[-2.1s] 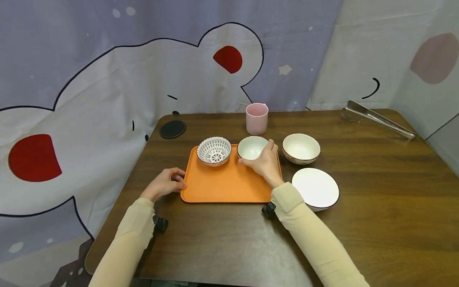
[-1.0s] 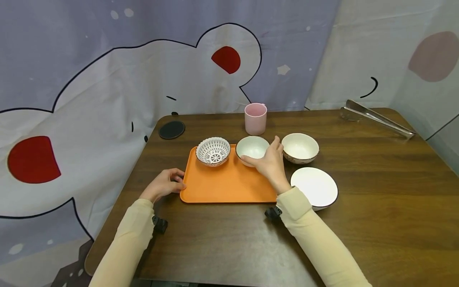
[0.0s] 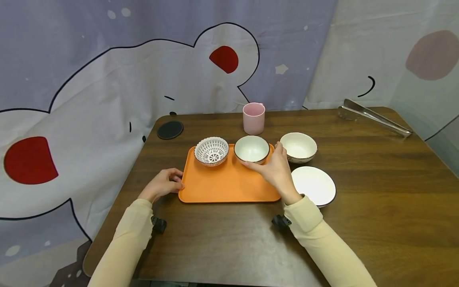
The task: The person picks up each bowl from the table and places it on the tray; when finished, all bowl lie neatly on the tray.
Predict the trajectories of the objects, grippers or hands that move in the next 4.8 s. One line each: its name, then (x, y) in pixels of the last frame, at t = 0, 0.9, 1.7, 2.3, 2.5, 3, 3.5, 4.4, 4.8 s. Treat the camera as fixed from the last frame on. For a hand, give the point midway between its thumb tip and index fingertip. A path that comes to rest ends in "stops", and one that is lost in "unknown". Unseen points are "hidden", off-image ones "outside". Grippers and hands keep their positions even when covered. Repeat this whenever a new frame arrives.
right hand: (259, 151) (269, 156) (278, 159) (289, 156) (292, 158) (299, 164) (304, 170) (308, 185) (308, 186)

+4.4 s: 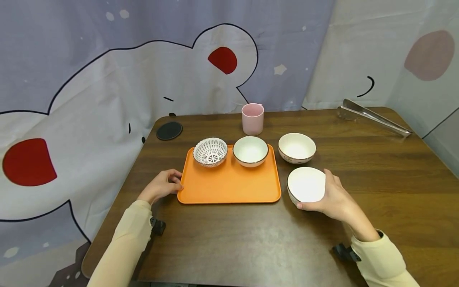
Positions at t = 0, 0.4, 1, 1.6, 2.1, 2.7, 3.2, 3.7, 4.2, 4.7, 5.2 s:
white bowl with black rim: (308, 188) (308, 187) (307, 187) (306, 187) (306, 185) (300, 184) (297, 182) (291, 180) (285, 176) (280, 177) (274, 178)
right hand: (307, 185) (307, 186) (304, 187) (303, 187) (303, 185) (297, 184) (294, 182) (290, 180) (284, 176) (280, 177) (274, 178)

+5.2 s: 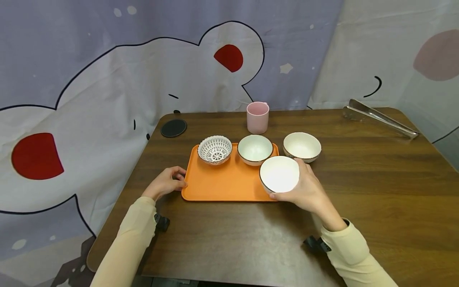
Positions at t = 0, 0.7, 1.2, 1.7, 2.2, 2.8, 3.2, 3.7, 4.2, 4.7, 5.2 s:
white bowl with black rim: (280, 177) (267, 177) (254, 178) (248, 178) (235, 178) (227, 179) (221, 180) (215, 179) (213, 179) (210, 180) (209, 179)
right hand: (279, 177) (265, 178) (253, 179) (246, 178) (234, 179) (226, 178) (220, 178) (215, 178) (213, 176) stops

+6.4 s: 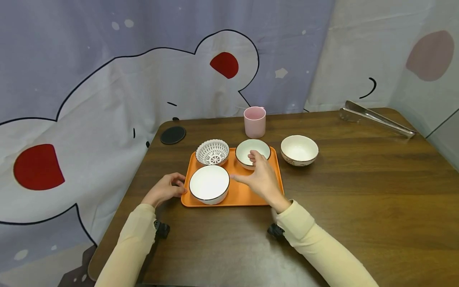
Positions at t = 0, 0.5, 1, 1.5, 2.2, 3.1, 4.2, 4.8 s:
right hand: (238, 163) (248, 159) (255, 157) (264, 154) (274, 150) (286, 147) (300, 147) (301, 150)

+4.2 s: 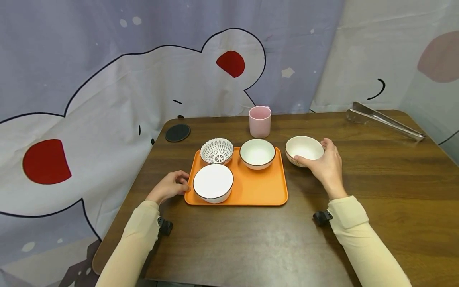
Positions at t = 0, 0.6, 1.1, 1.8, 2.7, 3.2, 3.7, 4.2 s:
right hand: (306, 148) (306, 151) (306, 151) (303, 152) (303, 153) (305, 154) stops

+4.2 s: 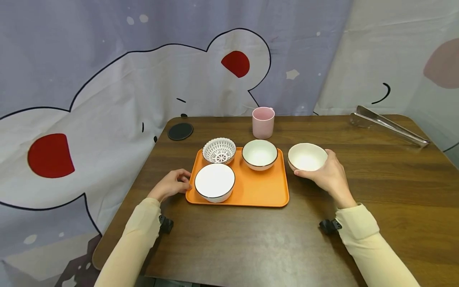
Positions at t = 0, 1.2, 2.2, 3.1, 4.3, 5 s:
cream patterned bowl: (308, 159) (304, 164) (295, 170) (285, 175) (271, 181) (265, 184)
right hand: (307, 160) (304, 165) (295, 171) (286, 176) (271, 181) (264, 183)

